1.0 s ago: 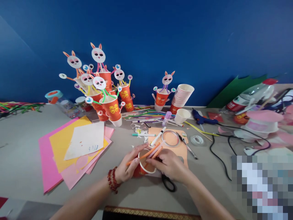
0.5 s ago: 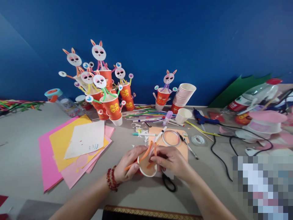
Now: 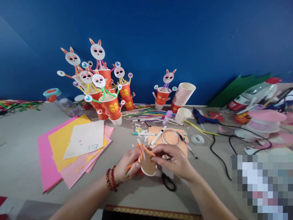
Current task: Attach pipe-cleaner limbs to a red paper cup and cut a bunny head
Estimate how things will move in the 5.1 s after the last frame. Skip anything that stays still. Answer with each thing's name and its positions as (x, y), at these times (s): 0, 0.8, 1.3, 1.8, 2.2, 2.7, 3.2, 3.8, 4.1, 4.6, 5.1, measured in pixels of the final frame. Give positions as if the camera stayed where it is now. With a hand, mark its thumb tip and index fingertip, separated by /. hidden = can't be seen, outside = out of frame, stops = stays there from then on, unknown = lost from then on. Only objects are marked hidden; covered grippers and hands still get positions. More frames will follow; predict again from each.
red paper cup with orange limbs: (146, 166) (145, 164) (144, 164) (144, 164) (145, 165) (146, 171) (144, 168) (144, 168) (144, 166) (143, 168) (136, 159)
left hand: (140, 166)/(149, 149) (141, 160)/(149, 147) (140, 158)/(148, 145) (140, 157)/(148, 145) (137, 163)/(146, 147) (134, 175)/(145, 152) (135, 171)/(143, 151) (137, 173)/(144, 150) (134, 170)/(142, 149) (133, 173)/(142, 150) (120, 155)/(132, 142)
right hand: (153, 157)/(151, 157) (152, 160)/(148, 157) (151, 156)/(149, 156) (150, 159)/(148, 162) (151, 162)/(150, 155) (150, 163)/(147, 166) (150, 168)/(148, 170) (150, 167)/(148, 171) (148, 169)/(146, 166) (149, 165)/(149, 169) (153, 157)/(149, 145)

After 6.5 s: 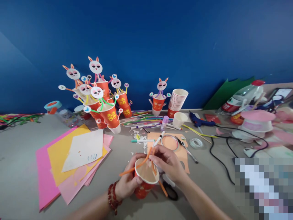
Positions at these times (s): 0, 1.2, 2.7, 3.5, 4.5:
red paper cup with orange limbs: (145, 178) (135, 167) (144, 167) (142, 166) (144, 168)
left hand: (140, 180)/(146, 158) (130, 166)/(134, 148) (134, 163)/(138, 145) (135, 162)/(136, 148) (140, 166)/(140, 147)
right hand: (150, 155)/(152, 160) (147, 161)/(150, 164) (143, 166)/(147, 141) (152, 150)/(149, 152) (154, 149)/(152, 147)

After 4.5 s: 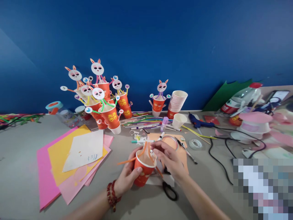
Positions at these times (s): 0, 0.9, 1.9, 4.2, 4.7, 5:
red paper cup with orange limbs: (144, 167) (147, 173) (146, 171) (145, 153) (146, 153) (148, 152)
right hand: (154, 149)/(152, 147) (149, 153)/(149, 155) (149, 154)/(150, 156) (148, 160)/(149, 142) (147, 159)/(148, 142) (151, 157)/(150, 142)

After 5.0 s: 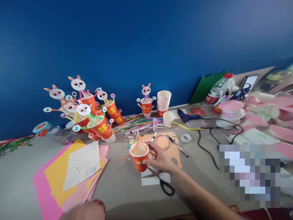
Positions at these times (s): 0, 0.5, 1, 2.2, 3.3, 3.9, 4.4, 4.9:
red paper cup with orange limbs: (140, 158) (139, 160) (141, 166) (143, 172) (142, 176) (142, 177) (142, 178) (143, 179)
right hand: (143, 163)/(142, 147) (143, 167)/(141, 149) (142, 162)/(140, 154) (140, 167)/(139, 164) (141, 171)/(140, 169) stops

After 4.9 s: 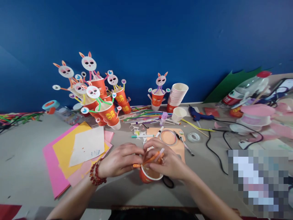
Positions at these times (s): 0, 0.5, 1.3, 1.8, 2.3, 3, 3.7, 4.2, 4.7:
red paper cup with orange limbs: (150, 170) (149, 171) (147, 168) (149, 164) (148, 166) (149, 169) (149, 173) (149, 176) (146, 178)
left hand: (139, 167)/(145, 163) (141, 165)/(143, 160) (139, 159)/(143, 155) (136, 161)/(139, 157) (133, 162)/(137, 159) (134, 166)/(137, 164) (133, 168)/(137, 167) (132, 171)/(136, 169) (130, 169)/(136, 166)
right hand: (148, 163)/(146, 162) (146, 163)/(146, 160) (144, 156)/(146, 153) (159, 154)/(152, 145) (162, 160)/(158, 153) (161, 157)/(156, 157) (159, 161)/(157, 157) (160, 163)/(161, 160) (159, 166)/(159, 163)

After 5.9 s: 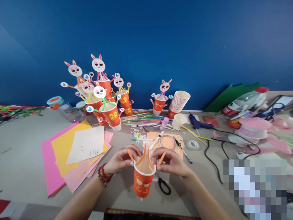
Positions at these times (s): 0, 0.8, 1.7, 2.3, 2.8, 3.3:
red paper cup with orange limbs: (144, 176) (144, 174) (143, 170) (143, 172) (139, 176) (142, 180)
left hand: (134, 164)/(138, 162) (134, 163)/(137, 162) (134, 162)/(139, 151) (133, 162)/(145, 153) (129, 170)/(144, 157) (133, 177)/(146, 161)
right hand: (157, 170)/(153, 157) (157, 169)/(153, 157) (156, 169)/(154, 164) (157, 171)/(154, 165) (155, 175)/(150, 167) (153, 168)/(150, 153)

